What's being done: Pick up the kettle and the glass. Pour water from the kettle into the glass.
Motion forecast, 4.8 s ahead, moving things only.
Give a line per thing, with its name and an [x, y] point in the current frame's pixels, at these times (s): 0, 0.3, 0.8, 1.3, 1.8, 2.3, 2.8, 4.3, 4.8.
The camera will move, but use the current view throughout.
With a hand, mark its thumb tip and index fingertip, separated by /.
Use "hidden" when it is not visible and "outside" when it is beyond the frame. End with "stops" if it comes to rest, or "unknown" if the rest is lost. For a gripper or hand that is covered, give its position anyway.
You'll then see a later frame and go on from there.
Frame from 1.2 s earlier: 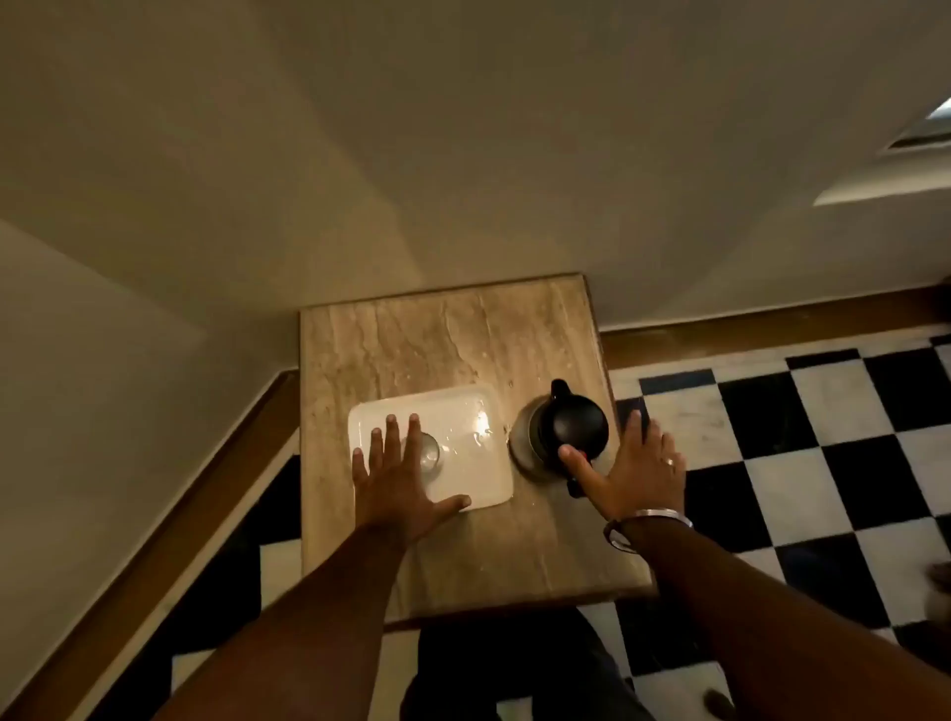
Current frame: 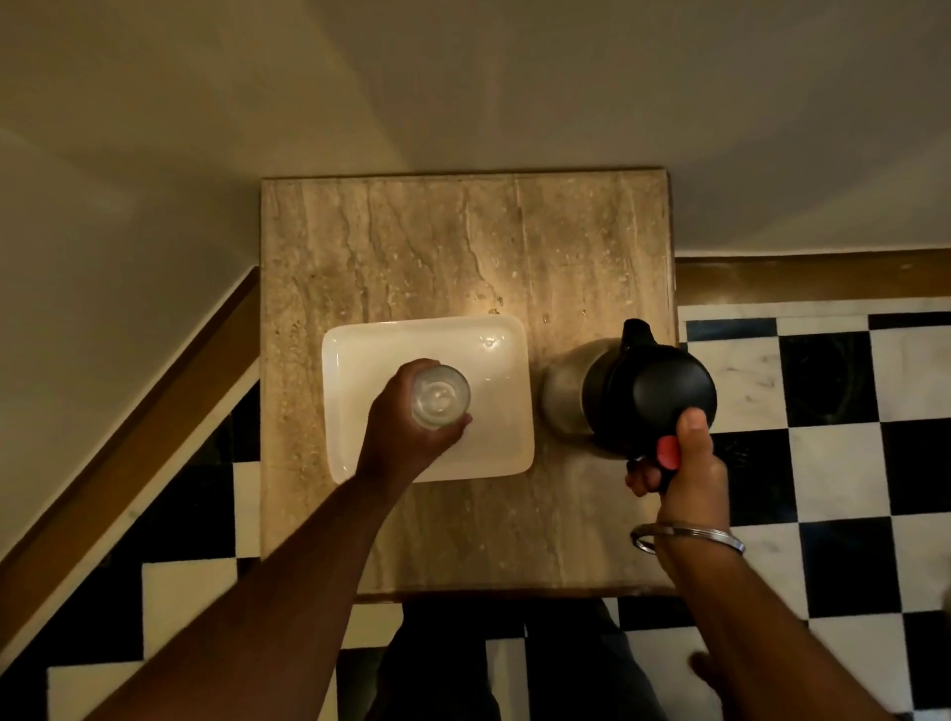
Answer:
steel kettle with black lid: [632, 395] [654, 403] hidden hidden hidden hidden hidden hidden hidden
clear drinking glass: [438, 397] [447, 408] [506, 444] hidden hidden hidden hidden hidden hidden
left hand: [475, 418]/[436, 359] [484, 430]/[449, 369] [602, 524]/[508, 344] unknown
right hand: [683, 411]/[641, 455] [726, 409]/[684, 466] unknown

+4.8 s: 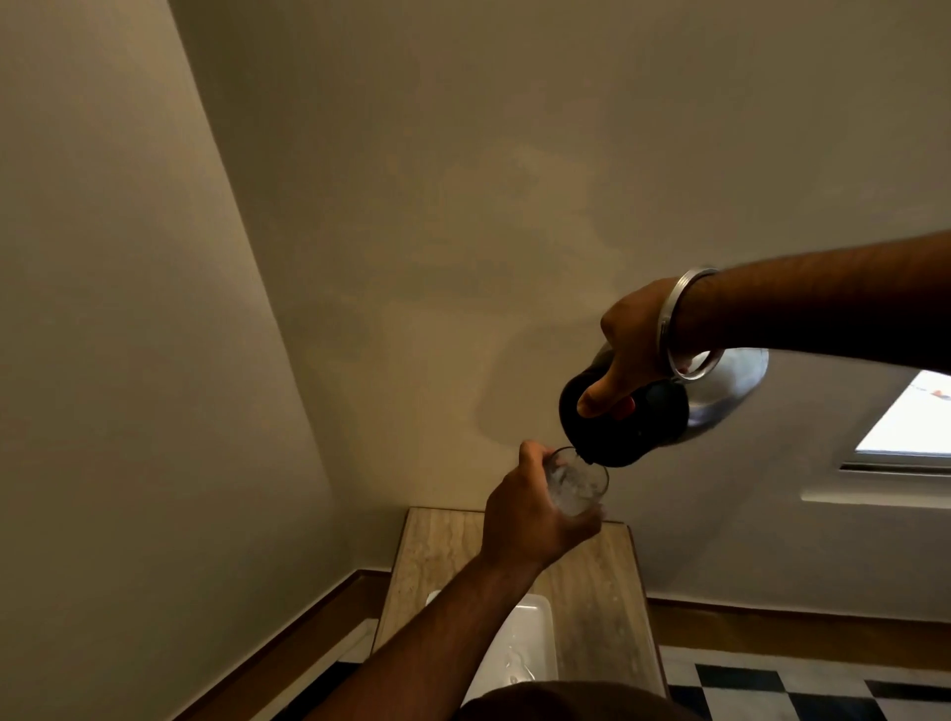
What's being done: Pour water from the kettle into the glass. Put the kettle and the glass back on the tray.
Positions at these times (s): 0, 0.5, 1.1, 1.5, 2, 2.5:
steel kettle with black lid: [661, 400] [659, 405] [657, 507] [614, 574] [604, 634] [607, 645]
clear drinking glass: [574, 482] [567, 477] [560, 520] [504, 579] [480, 628] [493, 637]
left hand: [615, 504]/[554, 453] [606, 499]/[546, 453] [595, 543]/[546, 496] [529, 606]/[497, 558] [495, 655]/[474, 607] [512, 658]/[488, 620]
right hand: [583, 413]/[632, 393] [580, 404]/[641, 389] [635, 436]/[661, 468] [646, 537]/[639, 596] [637, 622]/[622, 658] [639, 649]/[625, 672]

